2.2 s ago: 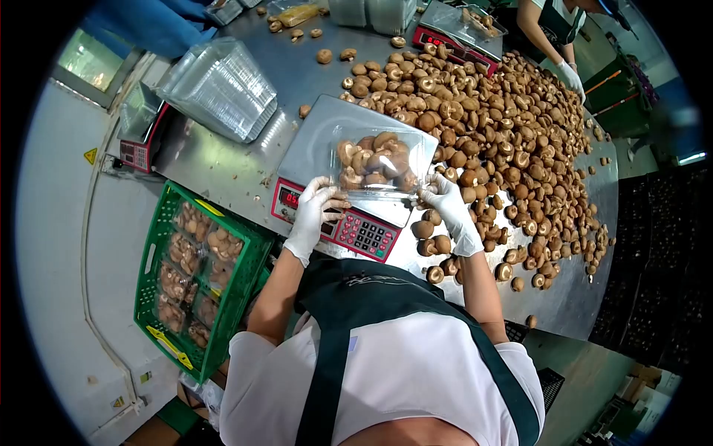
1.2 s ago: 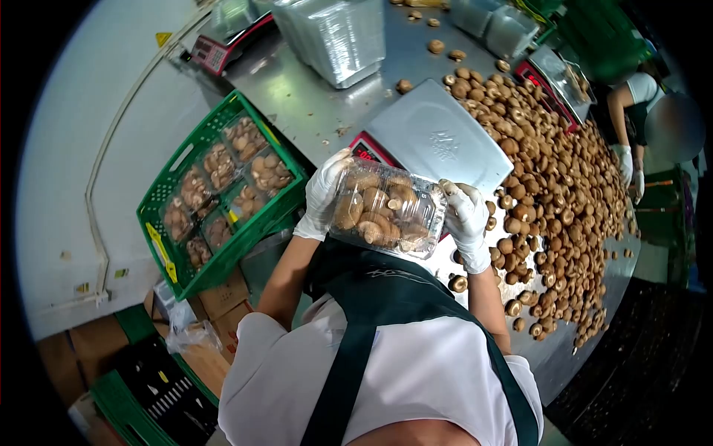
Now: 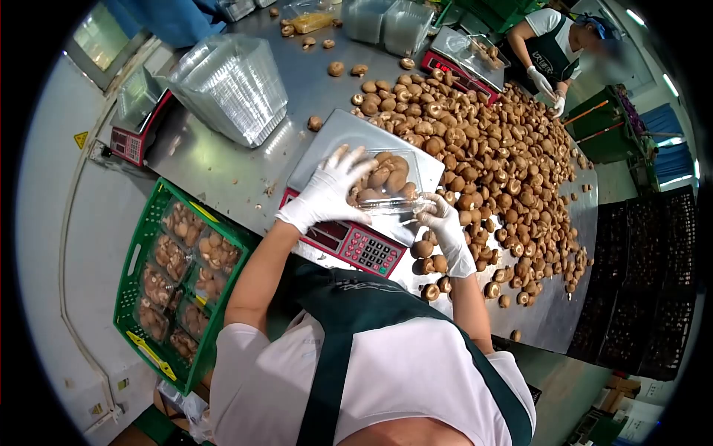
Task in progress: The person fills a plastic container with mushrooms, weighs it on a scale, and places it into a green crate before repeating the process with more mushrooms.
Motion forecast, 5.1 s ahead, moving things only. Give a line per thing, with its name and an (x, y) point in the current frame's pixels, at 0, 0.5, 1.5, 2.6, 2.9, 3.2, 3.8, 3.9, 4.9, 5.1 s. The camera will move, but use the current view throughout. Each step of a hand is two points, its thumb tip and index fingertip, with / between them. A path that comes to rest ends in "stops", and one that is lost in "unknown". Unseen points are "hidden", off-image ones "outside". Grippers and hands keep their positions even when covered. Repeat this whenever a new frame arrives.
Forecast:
clear plastic clamshell container: (380, 182) (392, 176) (383, 186) (387, 182) (388, 183) (401, 180) (408, 183) stops
large brown mushroom: hidden hidden hidden hidden (367, 176) (406, 194) (443, 204) (459, 221) hidden hidden
left hand: (367, 222)/(375, 161) (378, 208)/(386, 165) (368, 192)/(357, 184) (372, 195)/(359, 185) (366, 167)/(368, 157) (386, 205)/(399, 195) (394, 182)/(402, 159) (401, 206)/(413, 172) (393, 197)/(395, 180) (394, 195)/(397, 180)
right hand: (418, 215)/(422, 196) (408, 202)/(421, 186) (413, 200)/(423, 188) (429, 199)/(433, 193) (431, 200)/(437, 193) (408, 211)/(412, 181) (438, 220)/(456, 193) (455, 235)/(471, 212) (525, 195)/(532, 193) (508, 184)/(525, 176)

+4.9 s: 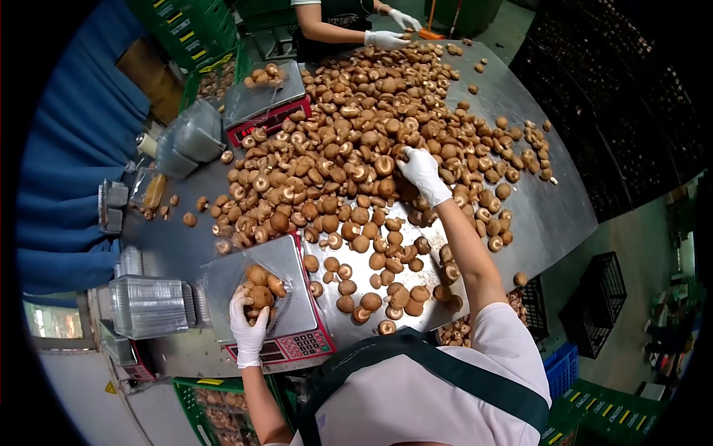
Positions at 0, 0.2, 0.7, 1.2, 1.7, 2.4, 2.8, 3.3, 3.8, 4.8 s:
left hand: (265, 310)/(250, 302) (264, 309)/(251, 301) (263, 307)/(252, 299) (261, 307)/(251, 299) (263, 307)/(251, 299) (262, 305)/(250, 297) (261, 306)/(250, 297) (262, 305)/(249, 294) (261, 303)/(250, 292) (247, 313)/(228, 297)
right hand: (397, 163)/(404, 152) (375, 170)/(385, 143) (383, 256)/(381, 240) (400, 196)/(403, 178) (438, 198)/(438, 188) (414, 186)/(424, 162) (429, 209)/(428, 199) (445, 163)/(459, 141) (448, 191)/(446, 182) (435, 220)/(433, 197)

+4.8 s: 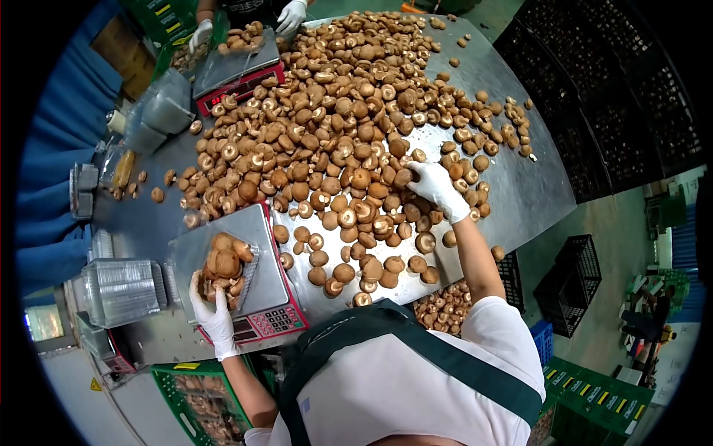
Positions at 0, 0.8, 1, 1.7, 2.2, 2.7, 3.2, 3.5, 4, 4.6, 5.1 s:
clear plastic clamshell container: (226, 268) (207, 294) (207, 294) (223, 275) (212, 278) (213, 278) (240, 331) (235, 373) (205, 400) (210, 425) hidden
brown mushroom: (403, 177) (273, 264) (218, 287) (217, 272) (216, 274) (213, 275) hidden hidden hidden hidden hidden
left hand: (215, 289)/(195, 273) (275, 290)/(242, 270) (224, 300)/(194, 295) (156, 276)/(165, 265) (230, 319)/(211, 313) (228, 317)/(219, 311) (227, 345)/(212, 342) (218, 369)/(203, 371) (209, 414)/(202, 395) (211, 409)/(207, 417) (107, 297)/(104, 296)
right hand: (410, 189)/(409, 165) (276, 262)/(270, 285) (270, 277)/(275, 294) (281, 233)/(279, 239) (249, 255)/(251, 244) (248, 245)/(248, 245) (269, 295)/(265, 294) (239, 328)/(231, 333) (254, 389)/(247, 384) (259, 356)/(261, 352) (288, 345)/(289, 341)

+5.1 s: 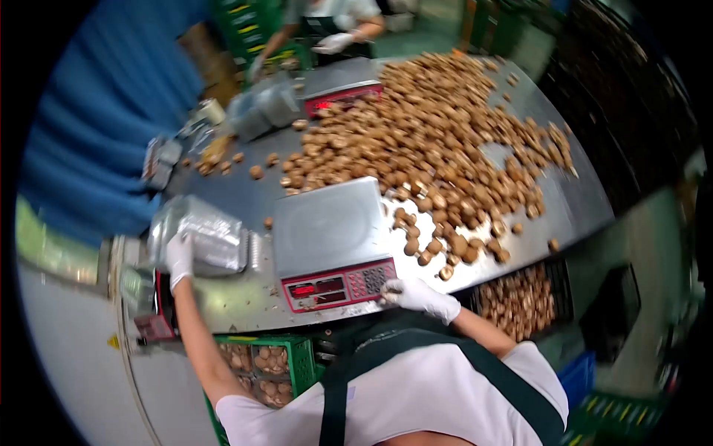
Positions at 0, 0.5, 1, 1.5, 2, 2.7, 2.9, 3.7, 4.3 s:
clear plastic clamshell container: (192, 226) (161, 219) (295, 225) (334, 227) (341, 224) stops
handful of brown mushrooms: hidden hidden hidden hidden (505, 186) (500, 193) (497, 201) (485, 221) (503, 211)
left hand: (189, 232)/(182, 234) (147, 215)/(147, 224) (305, 246)/(304, 242) (401, 220)/(400, 214) (507, 197)/(507, 187) (490, 189)/(495, 189) (488, 191)/(496, 196) (484, 206)/(492, 210) (506, 200)/(501, 201)
right hand: (385, 297)/(384, 296) (425, 292)/(422, 291) (444, 276)/(441, 275) (516, 195)/(522, 204) (520, 210)/(530, 199) (516, 207)/(524, 191) (512, 212)/(518, 194) (535, 179)/(532, 175) (518, 190)/(514, 191)

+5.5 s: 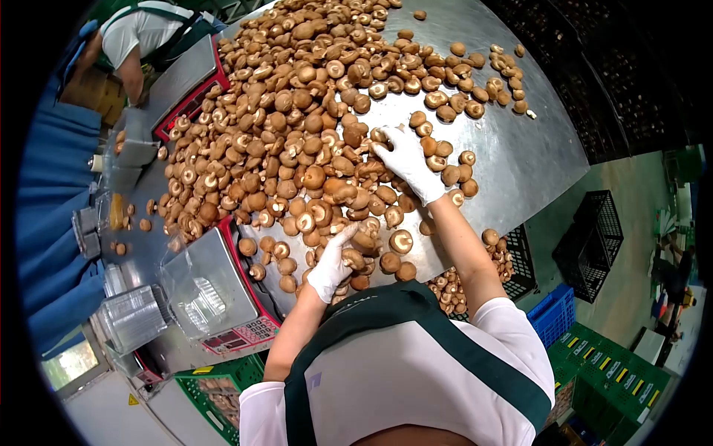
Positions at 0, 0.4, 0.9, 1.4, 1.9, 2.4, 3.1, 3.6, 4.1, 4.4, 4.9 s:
handful of brown mushrooms: (358, 248) (329, 190) (324, 209) (343, 250) (361, 253) (180, 304) (191, 312) stops
handful of brown mushrooms: hidden hidden hidden hidden hidden hidden hidden (338, 197) (363, 191) (355, 231) (365, 252)
brown mushroom: hidden hidden hidden hidden hidden hidden (402, 217) (393, 215) (408, 199) (407, 204) hidden
left hand: (350, 227)/(361, 225) (333, 199)/(319, 174) (323, 201)/(324, 176) (335, 246)/(345, 214) (357, 229)/(373, 225) (179, 299)/(165, 293) (308, 218)/(300, 203) (341, 206)/(340, 184) (358, 205)/(366, 184) (349, 232)/(361, 209) (335, 216)/(376, 225)
right hand: (374, 148)/(379, 130) (395, 195)/(394, 168) (449, 194)/(452, 177) (397, 142)/(393, 139) (379, 224)/(367, 217) (404, 181)/(404, 171) (398, 229)/(400, 203) (388, 229)/(391, 199) (401, 213)/(411, 183) (400, 223)/(406, 191) (426, 156)/(435, 137)

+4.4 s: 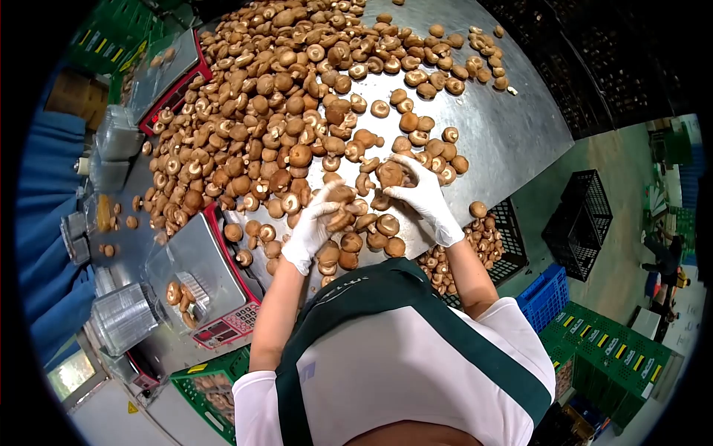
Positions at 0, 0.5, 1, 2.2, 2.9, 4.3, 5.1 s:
clear plastic clamshell container: (184, 299) (184, 299) (184, 299) (174, 301) stops
handful of brown mushrooms: (340, 206) (352, 228) (362, 229) (167, 300) stops
brown mushroom: hidden (410, 123) (390, 158) hidden hidden hidden hidden
heap of small brown mushrooms: hidden hidden hidden (379, 213) (377, 181) (404, 202) (464, 253)
left hand: (334, 205)/(345, 182) (319, 192)/(362, 200) (343, 190)/(376, 205) (167, 290)/(148, 292) (168, 300)/(151, 310) (395, 213)/(370, 188) (374, 227)/(368, 206)
right hand: (385, 193)/(389, 162) (408, 131)/(416, 112) (405, 143)/(390, 153) (354, 188)/(354, 176) (373, 113)/(375, 107) (379, 175)/(372, 174) (503, 196)/(499, 196)

